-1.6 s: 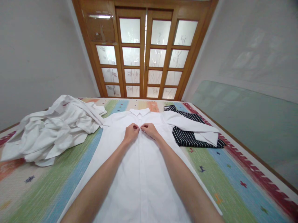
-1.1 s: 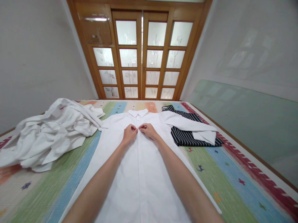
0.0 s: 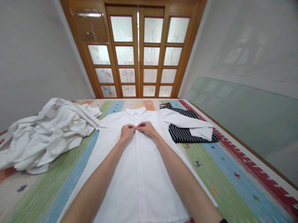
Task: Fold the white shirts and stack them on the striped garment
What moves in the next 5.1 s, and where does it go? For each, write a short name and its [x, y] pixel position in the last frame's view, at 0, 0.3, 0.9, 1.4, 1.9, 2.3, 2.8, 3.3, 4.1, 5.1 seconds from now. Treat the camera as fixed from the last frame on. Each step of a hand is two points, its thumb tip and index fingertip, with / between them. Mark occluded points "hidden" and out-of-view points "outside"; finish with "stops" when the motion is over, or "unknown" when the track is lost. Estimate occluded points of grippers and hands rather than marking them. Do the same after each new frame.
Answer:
left hand: [135, 128]/[136, 129] [135, 128]/[135, 129] [133, 130]/[136, 129] [134, 133]/[136, 126] [134, 153]/[136, 140] [122, 197]/[129, 170] [108, 222]/[111, 186] outside/[131, 218] unknown
right hand: [137, 129]/[137, 129] [136, 130]/[138, 129] [138, 130]/[137, 129] [137, 156]/[134, 142] outside/[128, 206] outside [132, 138]/[132, 131] [129, 150]/[131, 136] [132, 153]/[131, 141] outside/[112, 199]

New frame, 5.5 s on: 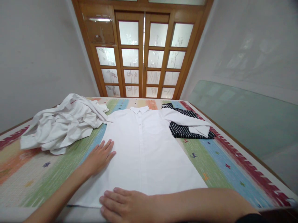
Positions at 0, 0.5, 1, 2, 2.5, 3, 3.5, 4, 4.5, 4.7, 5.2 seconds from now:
left hand: [114, 152]/[114, 144] [134, 136]/[135, 131] [135, 133]/[136, 128] [140, 137]/[142, 138] [139, 136]/[141, 135] [141, 135]/[141, 138] [140, 135]/[139, 137] [139, 136]/[140, 134] [139, 137]/[140, 137] [139, 137]/[140, 136] [137, 138]/[140, 139]
right hand: outside/[104, 212] outside [136, 139]/[138, 141] [144, 135]/[143, 133] [143, 135]/[143, 133] [141, 138]/[142, 133] [142, 138]/[141, 136] [142, 137]/[141, 137] [142, 137]/[142, 138] stops

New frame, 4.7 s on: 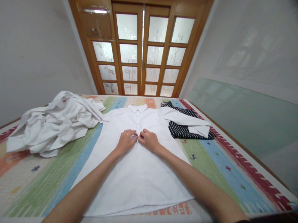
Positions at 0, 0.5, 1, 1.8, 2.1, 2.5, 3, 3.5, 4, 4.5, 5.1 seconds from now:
left hand: [137, 137]/[138, 136] [135, 139]/[138, 139] [136, 142]/[138, 136] [130, 155]/[140, 155] [131, 155]/[141, 154] [138, 155]/[141, 156] [139, 154]/[139, 154] [141, 154]/[136, 152] [141, 153]/[138, 151] [141, 153]/[133, 147] [138, 156]/[133, 149]
right hand: [139, 137]/[140, 139] [140, 139]/[140, 139] [141, 144]/[140, 143] [139, 156]/[142, 157] [140, 155]/[142, 158] [145, 157]/[143, 156] [144, 155]/[141, 155] [144, 154]/[142, 157] [142, 156]/[149, 163] [143, 156]/[140, 155] [142, 156]/[140, 155]

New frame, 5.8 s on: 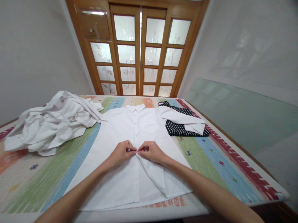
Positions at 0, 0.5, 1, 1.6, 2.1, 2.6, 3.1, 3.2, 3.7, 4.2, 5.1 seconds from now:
left hand: [135, 152]/[137, 153] [135, 152]/[137, 152] [139, 150]/[136, 154] [136, 152]/[136, 156] [135, 152]/[135, 155] [135, 152]/[135, 155] [133, 152]/[135, 150] [133, 153]/[136, 150] [131, 154]/[135, 154] [129, 157]/[137, 155] [129, 156]/[136, 158]
right hand: [139, 153]/[137, 153] [138, 154]/[137, 153] [139, 153]/[137, 152] [138, 154]/[137, 153] [138, 154]/[137, 153] [139, 152]/[138, 153] [140, 151]/[138, 151] [139, 152]/[137, 152] [139, 156]/[140, 155] [137, 167]/[139, 165] [137, 152]/[136, 152]

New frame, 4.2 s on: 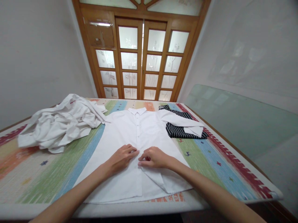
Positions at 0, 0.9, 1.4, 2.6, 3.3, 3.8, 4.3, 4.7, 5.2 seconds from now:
left hand: [132, 156]/[139, 155] [132, 154]/[139, 157] [134, 152]/[140, 151] [149, 136]/[149, 131] [150, 137]/[150, 131] [136, 123]/[130, 117] [136, 120]/[128, 119] [132, 121]/[128, 115] [134, 124]/[129, 117]
right hand: [140, 165]/[142, 163] [140, 152]/[139, 152] [140, 168]/[146, 168] [183, 123]/[184, 121] [184, 106]/[191, 101] [139, 127]/[135, 122] [154, 127]/[150, 124] [155, 121]/[153, 123] [149, 119]/[145, 117]

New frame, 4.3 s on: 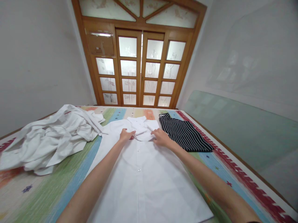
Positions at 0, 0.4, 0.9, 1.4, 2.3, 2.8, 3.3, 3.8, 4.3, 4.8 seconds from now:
left hand: [136, 132]/[127, 129] [131, 133]/[127, 126] [134, 136]/[129, 127] [120, 128]/[120, 122] [109, 131]/[104, 127] [110, 132]/[105, 127] [105, 133]/[102, 128] [104, 133]/[101, 129] [104, 137]/[103, 132] [105, 137]/[103, 130]
right hand: [155, 139]/[151, 136] [155, 133]/[154, 134] [149, 129]/[145, 127] [158, 121]/[158, 121] [157, 120]/[160, 119] [158, 137]/[153, 127] [160, 132]/[157, 131] [158, 136]/[158, 135] [151, 129]/[155, 127] [151, 128]/[156, 124]

